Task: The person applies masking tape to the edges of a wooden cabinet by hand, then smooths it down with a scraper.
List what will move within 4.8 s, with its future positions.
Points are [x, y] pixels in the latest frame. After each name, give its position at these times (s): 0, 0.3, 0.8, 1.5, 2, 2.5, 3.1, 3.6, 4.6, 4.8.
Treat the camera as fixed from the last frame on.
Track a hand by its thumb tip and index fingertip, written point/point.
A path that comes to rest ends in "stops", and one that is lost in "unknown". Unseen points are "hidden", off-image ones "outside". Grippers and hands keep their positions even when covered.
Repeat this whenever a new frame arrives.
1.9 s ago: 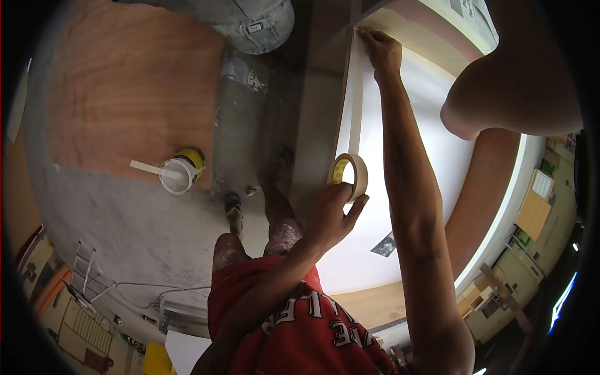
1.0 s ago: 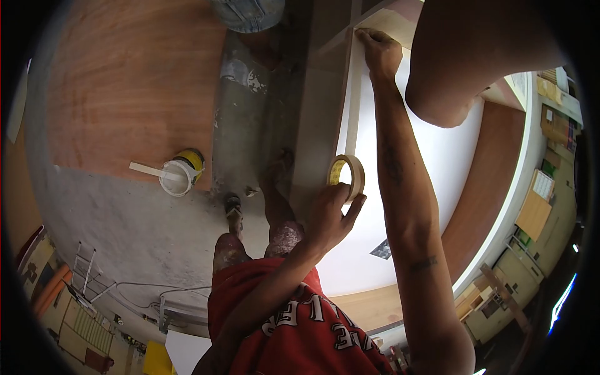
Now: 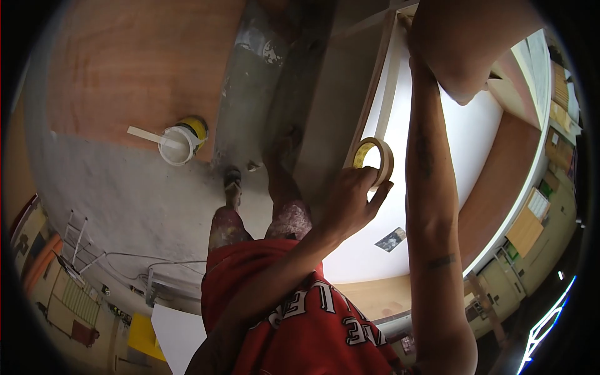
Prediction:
roll of beige masking tape: [373, 161] [371, 160] [379, 161] [380, 162] [377, 160] [378, 162] [385, 158] [383, 165] [399, 163] [402, 163]
left hand: [389, 183]/[376, 184] [388, 180]/[374, 181] [395, 182]/[381, 181] [397, 182]/[380, 185] [394, 180]/[380, 181] [398, 176]/[381, 181] [395, 160]/[392, 169] [388, 138]/[380, 143] [236, 121]/[235, 126] [287, 103]/[291, 96]
right hand: [403, 18]/[410, 21] [404, 22]/[414, 26] [405, 33]/[402, 16] [411, 42]/[400, 20] [415, 43]/[404, 18] [410, 49]/[398, 23] [424, 93]/[422, 81] [381, 187]/[387, 167] [396, 179]/[397, 163] [397, 180]/[398, 165]

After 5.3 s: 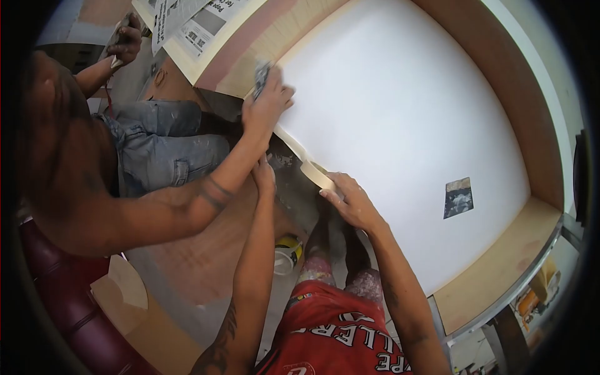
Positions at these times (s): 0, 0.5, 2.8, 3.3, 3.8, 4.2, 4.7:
left hand: [259, 148]/[257, 141] [261, 114]/[263, 108] unknown

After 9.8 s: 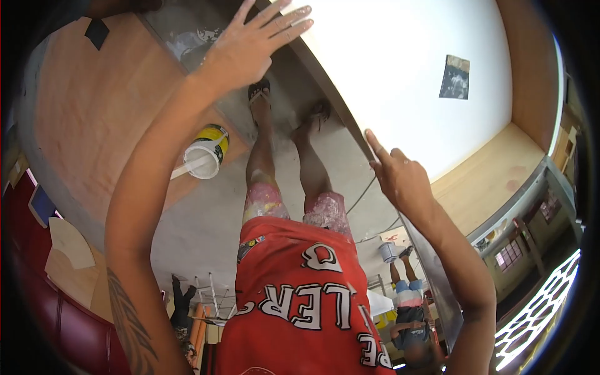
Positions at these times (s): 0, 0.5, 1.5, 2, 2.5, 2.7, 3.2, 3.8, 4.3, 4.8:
left hand: [258, 49]/[311, 22] [269, 61]/[313, 27] [297, 93]/[345, 73] [277, 72]/[328, 54] [316, 117]/[356, 100] [313, 111]/[354, 93] [316, 113]/[358, 96] [324, 122]/[370, 115] [322, 132]/[365, 121] [323, 133]/[359, 120]
right hand: [376, 169]/[371, 133] [376, 166]/[372, 131] [375, 165]/[371, 129] [375, 165]/[372, 129] [375, 165]/[372, 132] [379, 170]/[375, 135] [377, 165]/[372, 129] [377, 166]/[372, 129] [383, 183]/[387, 149] [396, 210]/[394, 184]

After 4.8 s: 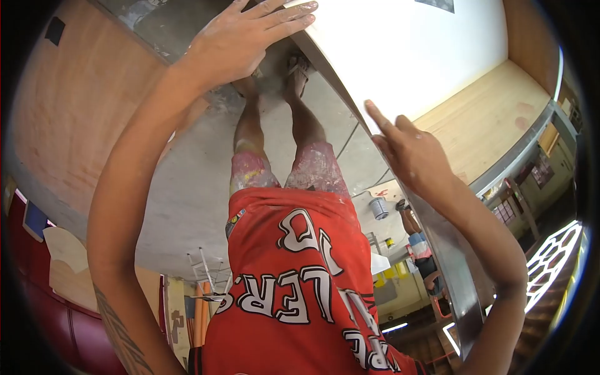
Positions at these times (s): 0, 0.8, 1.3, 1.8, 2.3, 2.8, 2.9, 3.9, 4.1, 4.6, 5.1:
left hand: [261, 41]/[309, 19] [255, 62]/[301, 41] [228, 42]/outside [231, 44]/[281, 13] [227, 33]/[284, 22] [248, 57]/[290, 41] [260, 69]/[296, 53] [290, 93]/[320, 84] [290, 92]/[322, 80] [284, 79]/[320, 63] [283, 79]/[320, 69]
right hand: [380, 141]/[373, 103] [357, 136]/[350, 101] [373, 157]/[357, 113] [362, 147]/[350, 106] [371, 141]/[348, 100] [369, 142]/[348, 102] [367, 142]/[348, 102] [348, 139]/[341, 102] [352, 139]/[341, 102] [359, 153]/[348, 109] [352, 140]/[340, 100]

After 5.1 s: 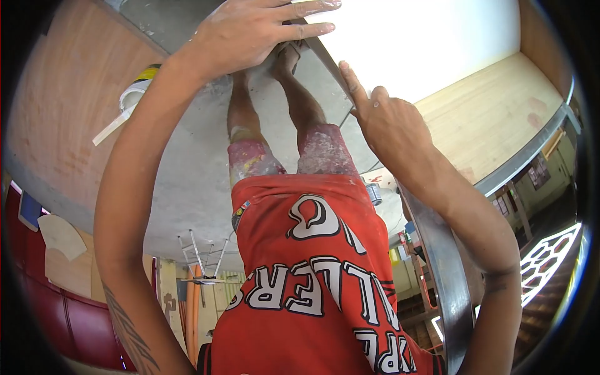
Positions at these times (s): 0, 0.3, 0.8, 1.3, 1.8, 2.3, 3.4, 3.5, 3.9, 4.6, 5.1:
roll of beige masking tape: hidden hidden hidden [401, 165] [417, 147] [426, 135] [422, 124] [424, 125] [421, 125] [421, 126] [413, 118]
left hand: [283, 33]/[328, 24] [287, 37]/[330, 28] [301, 70]/[338, 51] [302, 76]/[340, 53] [305, 77]/[341, 56] [309, 81]/[345, 61] [329, 101]/[357, 86] [328, 97]/[356, 81] [340, 112]/[365, 99] [333, 101]/[363, 101] [340, 110]/[365, 108]
right hand: [359, 110]/[347, 64] [356, 110]/[347, 64] [367, 127]/[355, 75] [395, 175]/[391, 127] [390, 162]/[392, 145] [371, 140]/[382, 140] [381, 142]/[382, 134] [381, 140]/[382, 130] [385, 141]/[384, 129] [386, 145]/[381, 124] [380, 145]/[379, 117]

